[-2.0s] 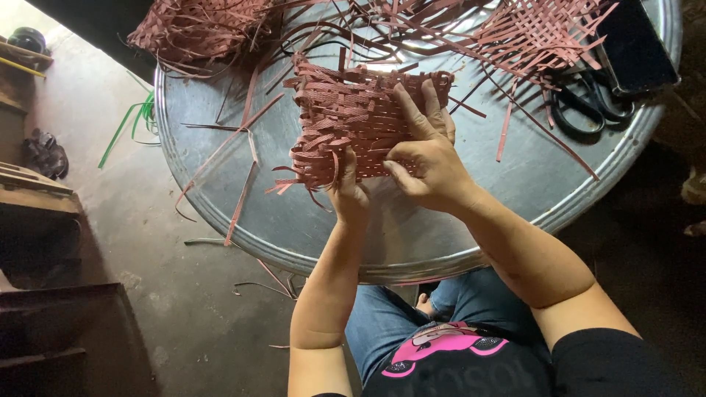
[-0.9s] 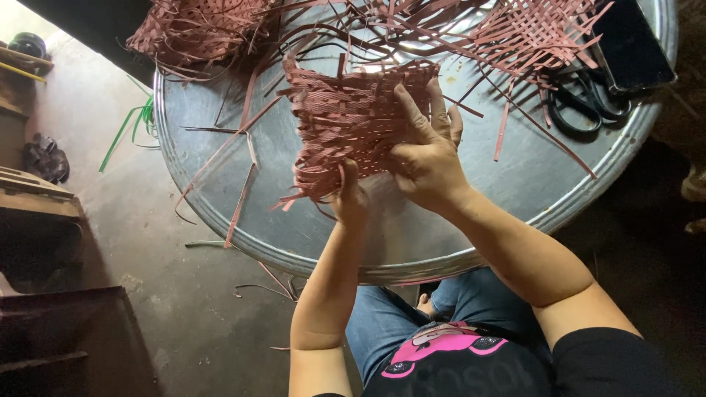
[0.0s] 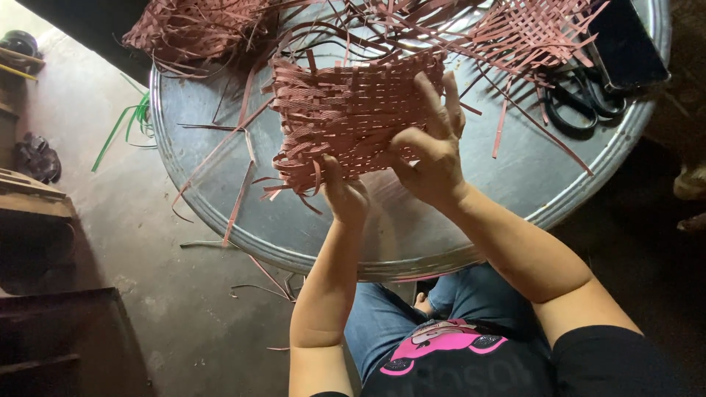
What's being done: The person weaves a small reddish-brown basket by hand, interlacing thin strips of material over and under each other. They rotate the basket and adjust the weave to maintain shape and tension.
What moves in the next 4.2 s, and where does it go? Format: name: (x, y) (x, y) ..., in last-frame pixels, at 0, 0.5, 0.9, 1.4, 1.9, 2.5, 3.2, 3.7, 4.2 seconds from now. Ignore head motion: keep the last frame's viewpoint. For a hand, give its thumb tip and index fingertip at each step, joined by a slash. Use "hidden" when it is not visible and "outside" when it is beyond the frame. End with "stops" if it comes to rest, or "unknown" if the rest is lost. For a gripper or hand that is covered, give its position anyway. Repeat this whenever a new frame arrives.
left hand: (327, 158)/(315, 132) (337, 156)/(345, 157) (319, 148)/(326, 125) (329, 149)/(333, 128) (328, 151)/(321, 132) (339, 158)/(321, 137) (344, 157)/(334, 142) (316, 155)/(322, 126) (341, 147)/(328, 129)
right hand: (378, 143)/(392, 151) (379, 156)/(410, 94) (381, 141)/(375, 136) (379, 153)/(379, 150) (388, 149)/(396, 159) (395, 149)/(400, 160) (388, 139)/(389, 148) (383, 145)/(386, 143) (388, 138)/(382, 142)

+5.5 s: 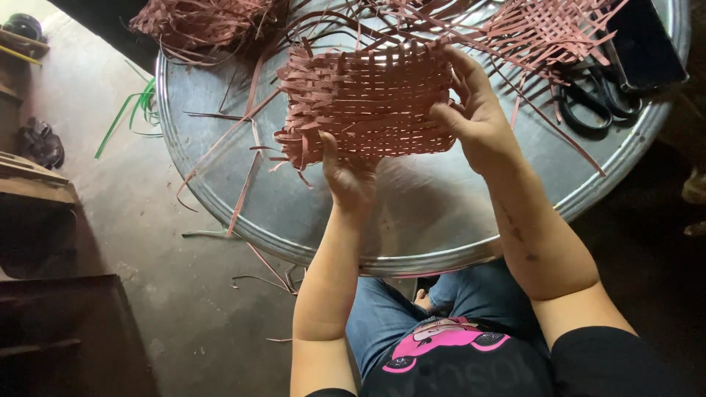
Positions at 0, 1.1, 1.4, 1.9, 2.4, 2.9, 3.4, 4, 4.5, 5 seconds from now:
left hand: (326, 135)/(344, 112) (356, 141)/(347, 121) (349, 139)/(346, 118) (349, 135)/(348, 114) (330, 138)/(343, 111) (341, 148)/(329, 126) (322, 142)/(323, 120) (355, 133)/(340, 124) (346, 132)/(328, 115) (352, 127)/(330, 118)
right hand: (433, 107)/(443, 50) (410, 126)/(451, 51) (397, 128)/(451, 68) (389, 145)/(383, 139) (391, 150)/(398, 150) (405, 140)/(412, 152) (381, 146)/(386, 138) (382, 153)/(386, 143) (436, 115)/(432, 125) (388, 143)/(389, 135)

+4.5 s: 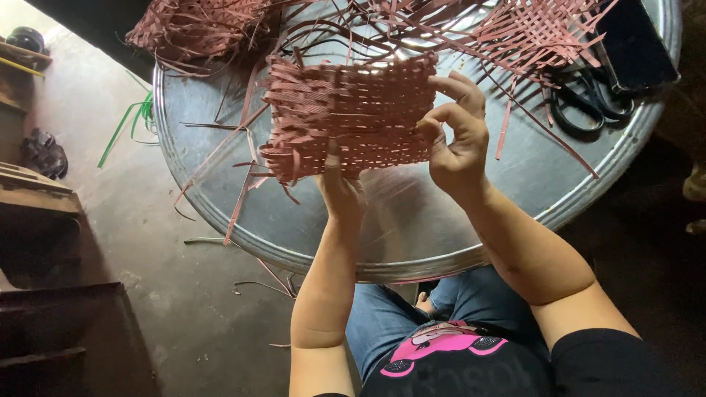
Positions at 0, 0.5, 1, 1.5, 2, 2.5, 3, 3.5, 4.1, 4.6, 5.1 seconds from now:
small reddish-brown woven basket: (351, 118) (354, 121) (350, 120) (360, 110) (363, 110) (363, 106) (363, 110) (375, 114) (361, 111) (356, 105) (364, 108)
left hand: (335, 142)/(318, 125) (341, 137)/(319, 128) (327, 141)/(318, 132) (347, 140)/(323, 128) (353, 142)/(322, 132) (378, 153)/(344, 131) (357, 150)/(322, 124) (371, 150)/(338, 124) (350, 143)/(317, 124) (364, 148)/(309, 130) (369, 147)/(320, 130)
right hand: (420, 125)/(418, 134) (376, 152)/(376, 144) (382, 153)/(388, 149) (379, 149)/(386, 133) (384, 148)/(387, 138) (389, 145)/(394, 141) (393, 142)/(390, 146) (386, 169)/(387, 165) (381, 158)/(380, 139) (381, 157)/(385, 133) (390, 153)/(390, 147)

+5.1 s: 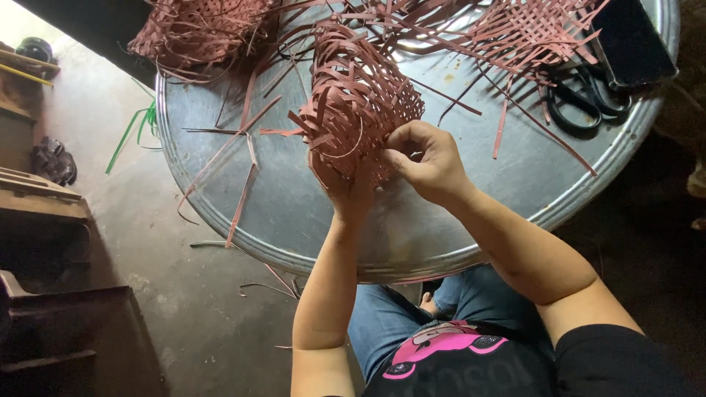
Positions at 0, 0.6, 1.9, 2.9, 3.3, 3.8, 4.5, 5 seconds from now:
small reddish-brown woven basket: (361, 108) (375, 118) (378, 123) (389, 124) stops
left hand: (366, 147)/(318, 131) (374, 153)/(341, 128) (367, 148)/(348, 123) (376, 151)/(357, 124) (377, 152)/(356, 121) (376, 152)/(355, 121) (374, 148)/(354, 116) (371, 145)/(354, 114)
right hand: (387, 153)/(387, 146) (389, 173)/(380, 168) (393, 133)/(382, 130) (401, 134)/(400, 148) (403, 141)/(398, 138) (408, 140)/(393, 156) (389, 138)/(385, 145) (398, 143)/(397, 139)

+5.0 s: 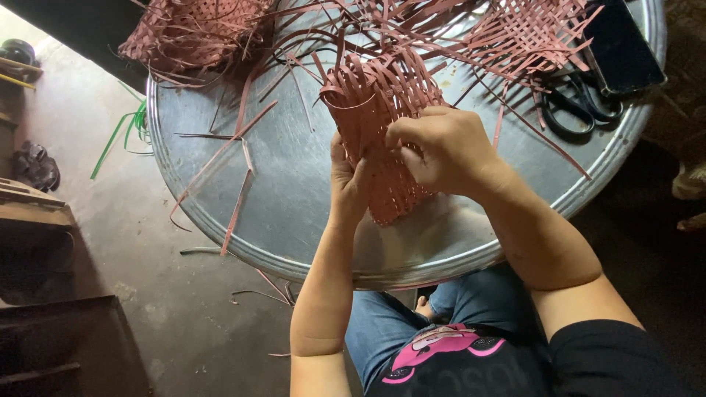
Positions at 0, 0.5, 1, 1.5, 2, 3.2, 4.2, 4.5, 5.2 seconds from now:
small reddish-brown woven basket: (386, 132) (381, 130) (384, 131) (386, 131) (384, 130) (391, 130) (397, 129) (389, 127) (349, 118)
left hand: (370, 151)/(353, 120) (363, 153)/(349, 127) (369, 153)/(348, 120) (370, 153)/(351, 121) (374, 156)/(353, 123) (375, 160)/(348, 127) (383, 161)/(355, 126) (380, 160)/(351, 128) (330, 139)/(306, 120)
right hand: (398, 149)/(397, 145) (395, 149)/(387, 149) (398, 145)/(392, 140) (394, 147)/(387, 147) (402, 141)/(395, 145) (407, 148)/(399, 141) (410, 142)/(436, 33) (409, 143)/(433, 34) (374, 154)/(378, 142)

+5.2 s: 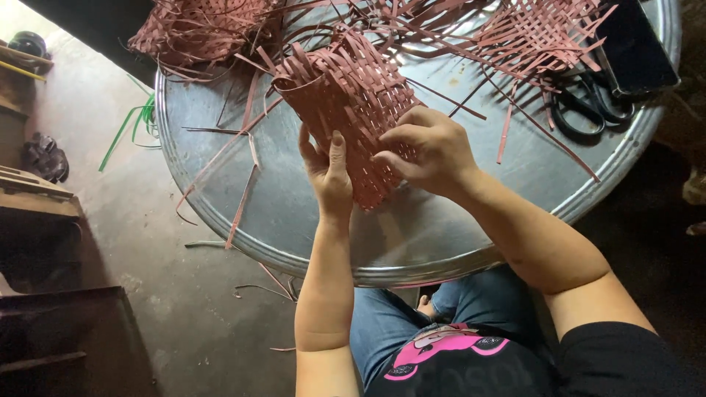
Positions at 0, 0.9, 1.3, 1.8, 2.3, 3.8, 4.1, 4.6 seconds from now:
small reddish-brown woven basket: (355, 116) (364, 120) (365, 122) (366, 123) (365, 119) (365, 118) (368, 119) (375, 121)
left hand: (336, 136)/(312, 116) (385, 147)/(330, 117) (386, 148)/(333, 115) (386, 147)/(334, 115) (384, 150)/(330, 117) (389, 154)/(336, 118) (388, 154)/(338, 118) (386, 153)/(342, 122)
right hand: (379, 152)/(384, 140) (399, 157)/(389, 151) (399, 145)/(393, 144) (404, 136)/(401, 135) (399, 141)/(399, 138) (395, 132)/(397, 137) (394, 132)/(398, 137) (406, 138)/(413, 135)

